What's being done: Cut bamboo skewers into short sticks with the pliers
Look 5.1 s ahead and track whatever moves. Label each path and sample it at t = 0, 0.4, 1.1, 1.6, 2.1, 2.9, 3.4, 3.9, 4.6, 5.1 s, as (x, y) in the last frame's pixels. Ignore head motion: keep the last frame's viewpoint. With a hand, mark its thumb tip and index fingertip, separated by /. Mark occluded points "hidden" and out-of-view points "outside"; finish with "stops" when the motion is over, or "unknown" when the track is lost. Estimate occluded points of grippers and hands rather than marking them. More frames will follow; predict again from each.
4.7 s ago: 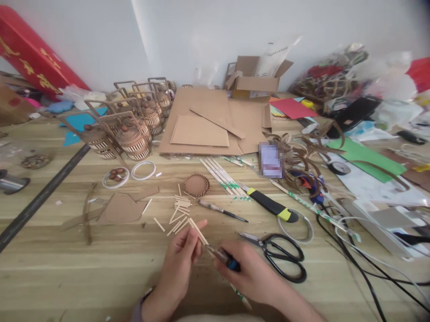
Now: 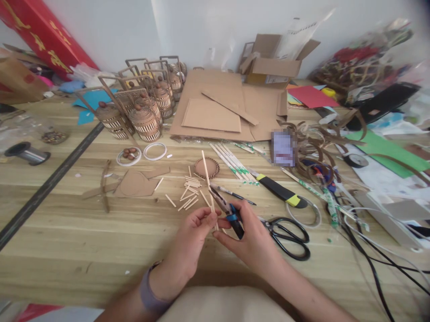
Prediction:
blue-handled pliers: (231, 216) (250, 233) (239, 238) (239, 237) (240, 239) (239, 236) (240, 237) (241, 238) (241, 236) (234, 215)
bamboo skewer: (210, 189) (217, 197) (233, 210) (233, 212) (233, 212) (232, 212) (234, 213) (234, 214) (231, 201) (250, 203)
short bamboo stick: (214, 221) (211, 229) (221, 243) (221, 244) (222, 244) (220, 241) (221, 241) (222, 242) (218, 227) hidden
left hand: (222, 210)/(223, 214) (220, 219)/(221, 229) (233, 237)/(240, 249) (233, 237)/(238, 254) (235, 237)/(239, 255) (234, 228)/(231, 252) (233, 229)/(229, 254) (234, 230)/(230, 255) (222, 223)/(225, 238) (214, 226)/(219, 231)
right hand: (219, 229)/(224, 211) (247, 247)/(246, 247) (241, 259)/(231, 258) (246, 262)/(231, 259) (245, 263)/(234, 262) (243, 262)/(231, 259) (246, 260)/(238, 255) (249, 262)/(239, 256) (244, 254)/(237, 251) (234, 218)/(231, 214)

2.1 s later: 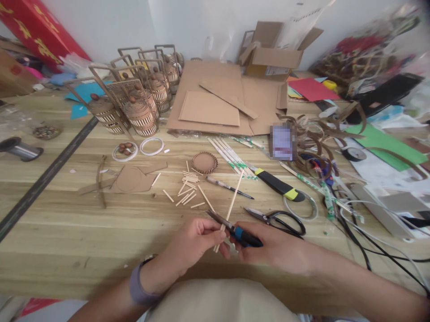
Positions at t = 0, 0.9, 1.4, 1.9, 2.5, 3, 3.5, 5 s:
blue-handled pliers: (237, 233) (236, 230) (238, 230) (238, 232) (238, 230) (232, 209) (228, 207) (228, 214)
bamboo skewer: (230, 207) (229, 206) (231, 207) (232, 208) (229, 195) (248, 197) (248, 198) (234, 197)
short bamboo stick: (219, 238) (218, 234) (219, 235) (219, 236) (215, 221) hidden hidden (211, 226)
left hand: (233, 230)/(236, 248) (231, 222)/(228, 246) (230, 223)/(227, 247) (231, 224)/(227, 249) (220, 217)/(222, 232) (212, 220)/(217, 225) (210, 217)/(215, 224) (224, 213)/(222, 223)
right hand: (243, 255)/(231, 254) (240, 255)/(228, 252) (243, 253)/(235, 248) (246, 254)/(236, 249) (241, 247)/(235, 244) (232, 212)/(228, 208) (224, 209)/(228, 209) (223, 219)/(218, 211)

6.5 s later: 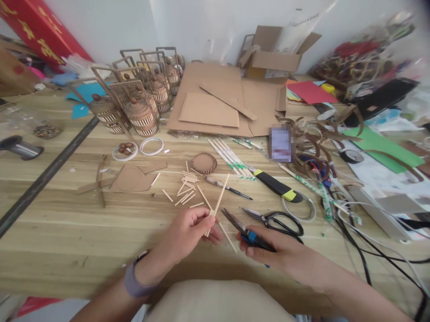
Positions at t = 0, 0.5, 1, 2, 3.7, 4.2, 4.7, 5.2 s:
blue-handled pliers: (249, 236) (236, 231) (235, 229) (234, 229) (227, 209) (223, 208) (235, 214) (227, 219)
bamboo skewer: (219, 202) (229, 209) (229, 210) (228, 208) (222, 210) (244, 200) (219, 224) (217, 229)
short bamboo stick: (208, 224) (215, 231) (216, 231) (215, 230) hidden hidden (207, 214) hidden
left hand: (220, 216)/(218, 228) (228, 224)/(228, 240) (230, 225)/(229, 239) (229, 219)/(224, 237) (202, 219)/(211, 220) (207, 218)/(212, 224) (219, 207)/(215, 220) (227, 220)/(224, 232)
right hand: (242, 247)/(243, 252) (234, 250)/(229, 250) (237, 250)/(229, 246) (237, 249)/(230, 246) (223, 210)/(225, 210) (225, 212)/(224, 211) (224, 217)/(224, 221) (225, 226)/(217, 212)

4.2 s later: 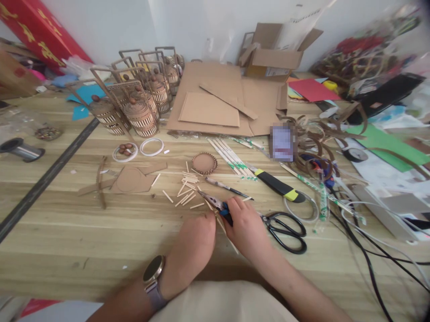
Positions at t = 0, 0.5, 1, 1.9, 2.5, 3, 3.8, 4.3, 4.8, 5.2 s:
blue-handled pliers: (223, 208) (236, 215) (227, 220) (225, 222) (226, 217) (230, 216) (236, 220) (243, 236) (236, 232) (236, 231)
bamboo skewer: (245, 200) (220, 225) (218, 230) (220, 211) (221, 198) (223, 201) (217, 204) (227, 214) stops
short bamboo stick: hidden (207, 215) hidden hidden hidden (215, 216) (210, 220) (215, 230) stops
left hand: (208, 219)/(212, 225) (219, 208)/(216, 221) (227, 221)/(225, 233) (218, 218)/(223, 220) (224, 212)/(225, 219) (229, 214)/(227, 223) (225, 214)/(224, 222) (232, 224)/(230, 236) (235, 226)/(231, 240) (232, 224)/(227, 243)
right hand: (225, 212)/(225, 212) (225, 218)/(224, 222) (225, 227)/(217, 213) (213, 236)/(210, 205) (214, 228)/(213, 206) (216, 230)/(214, 205) (222, 231)/(219, 207) (243, 254)/(236, 251) (238, 249)/(231, 252) (233, 246)/(228, 251)

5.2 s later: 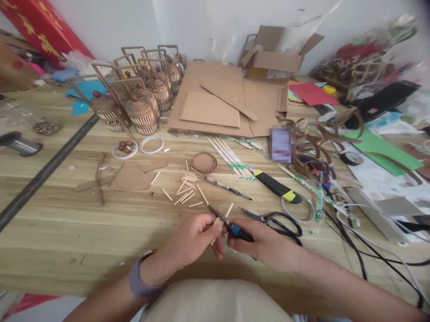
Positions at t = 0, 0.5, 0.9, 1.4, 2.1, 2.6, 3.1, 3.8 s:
blue-handled pliers: (234, 230) (234, 231) (234, 230) (229, 214) (244, 213) (229, 211) (225, 217) (217, 212)
bamboo skewer: (228, 213) (227, 214) (227, 213) (219, 219) (228, 227) (217, 219) hidden hidden
short bamboo stick: (215, 229) (214, 228) (214, 224) (210, 220) (205, 215) (211, 221) hidden hidden
left hand: (231, 222)/(225, 241) (228, 219)/(224, 235) (226, 218)/(223, 237) (210, 221)/(219, 224) (218, 210)/(214, 224) (228, 216)/(224, 224) (225, 211)/(222, 216) (189, 188)/(190, 187)
right hand: (231, 244)/(226, 249) (233, 246)/(227, 243) (230, 241)/(227, 242) (226, 217)/(223, 211) (230, 217)/(231, 220) (220, 222)/(220, 205) (216, 226)/(215, 210) (224, 221)/(217, 207)

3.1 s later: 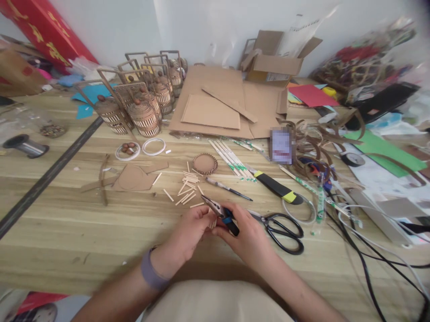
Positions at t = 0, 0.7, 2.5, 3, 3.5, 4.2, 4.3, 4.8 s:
blue-handled pliers: (226, 217) (218, 213) (247, 231) (240, 237) (238, 235) (232, 226) (226, 221) (222, 215)
bamboo skewer: (201, 191) (200, 195) (213, 192) (230, 211) (231, 212) (228, 204) (223, 197) (220, 189)
short bamboo stick: hidden hidden (210, 221) (219, 239) (220, 240) (215, 233) (210, 227) (206, 214)
left hand: (226, 211)/(223, 216) (190, 188)/(191, 188) (217, 213)/(216, 229) (231, 237)/(230, 247) (233, 236)/(229, 251) (225, 227)/(220, 247) (219, 222)/(215, 240) (210, 214)/(207, 229)
right hand: (216, 227)/(216, 210) (225, 221)/(218, 208) (239, 243)/(234, 236) (240, 253)/(233, 251) (241, 256)/(230, 252) (234, 239)/(225, 238) (229, 232)/(220, 231) (221, 224)/(212, 224)

